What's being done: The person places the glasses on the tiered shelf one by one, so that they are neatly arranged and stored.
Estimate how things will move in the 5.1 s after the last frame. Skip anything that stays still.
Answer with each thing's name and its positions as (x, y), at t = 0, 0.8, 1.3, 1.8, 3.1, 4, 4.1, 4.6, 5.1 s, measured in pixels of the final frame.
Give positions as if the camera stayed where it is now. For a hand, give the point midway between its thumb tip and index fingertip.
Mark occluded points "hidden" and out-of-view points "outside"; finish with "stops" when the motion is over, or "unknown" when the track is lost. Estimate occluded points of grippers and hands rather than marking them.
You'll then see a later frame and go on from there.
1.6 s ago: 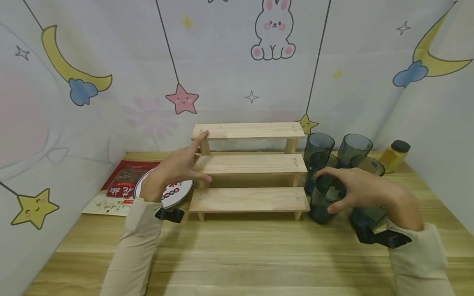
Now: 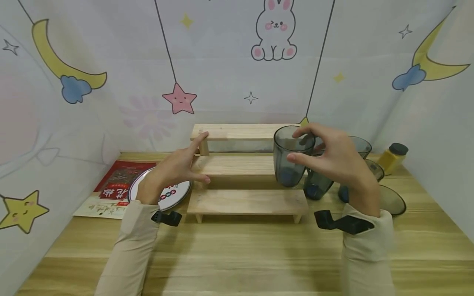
smoky blue translucent glass: (292, 155) (258, 115) (239, 112) (226, 111) stops
right hand: (286, 148) (253, 114) (233, 106) (227, 91) (227, 111) (231, 110) (236, 108) (274, 120) (306, 139)

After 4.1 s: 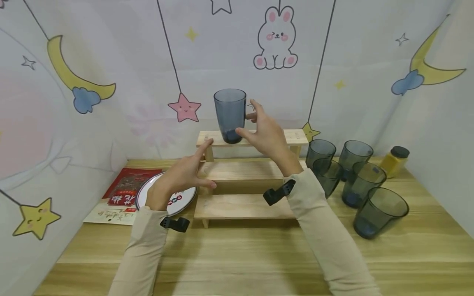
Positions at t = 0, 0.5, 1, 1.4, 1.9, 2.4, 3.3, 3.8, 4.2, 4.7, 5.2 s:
smoky blue translucent glass: (379, 213) (379, 213) (379, 213) (379, 213) (379, 213) (379, 213) (382, 214) (380, 214) (371, 210) (362, 199) (333, 176)
right hand: (240, 115) (277, 126) (308, 143) (330, 156) (359, 166) (372, 181) (359, 198) (356, 203) (348, 200) (336, 185) (314, 160)

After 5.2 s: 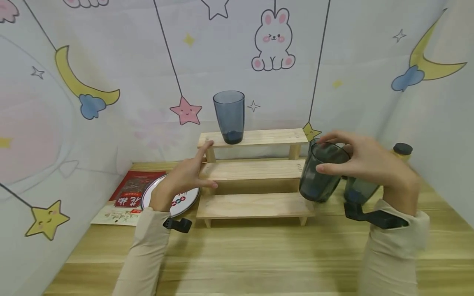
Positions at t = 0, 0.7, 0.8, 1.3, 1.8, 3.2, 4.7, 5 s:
smoky blue translucent glass: (323, 172) (297, 130) (296, 127) (285, 125) (285, 123) (278, 116) (273, 113) (273, 113)
right hand: (311, 158) (297, 131) (295, 130) (277, 128) (282, 114) (278, 122) (299, 149) (316, 153)

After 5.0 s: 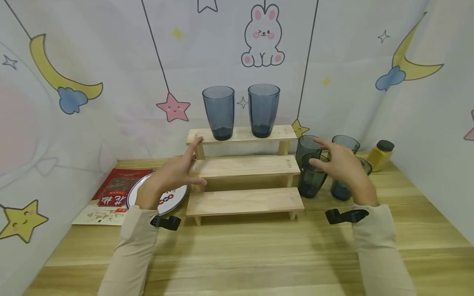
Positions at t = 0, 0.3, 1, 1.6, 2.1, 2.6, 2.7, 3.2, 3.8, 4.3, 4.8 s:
smoky gray translucent glass: (313, 176) (313, 176) (313, 176) (313, 176) (314, 180) (314, 177) (312, 177) (282, 164) (256, 151) (241, 148) (231, 148)
right hand: (305, 150) (308, 159) (305, 166) (303, 163) (302, 169) (303, 170) (302, 169) (280, 156) (255, 150) (241, 136) (234, 138)

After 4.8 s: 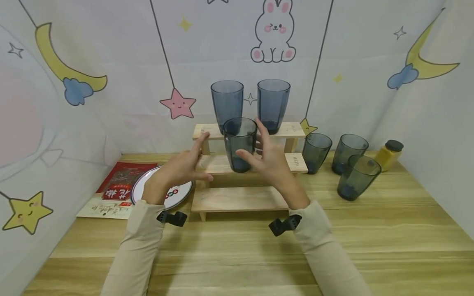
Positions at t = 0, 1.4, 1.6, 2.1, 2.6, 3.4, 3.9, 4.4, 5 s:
right hand: (243, 135) (237, 147) (238, 148) (248, 148) (281, 150) (339, 152) (346, 162) stops

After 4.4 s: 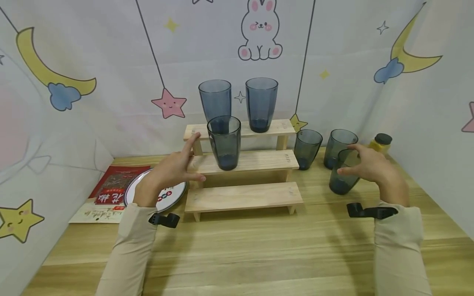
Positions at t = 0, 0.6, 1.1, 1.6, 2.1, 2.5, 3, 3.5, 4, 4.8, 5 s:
smoky gray translucent glass: (345, 172) (345, 172) (344, 172) (333, 163) (321, 146) (296, 146) (281, 143) (269, 142) (264, 140) stops
right hand: (337, 158) (337, 158) (334, 157) (323, 147) (308, 130) (284, 129) (276, 126) (265, 130) (264, 133) (278, 137) (286, 135)

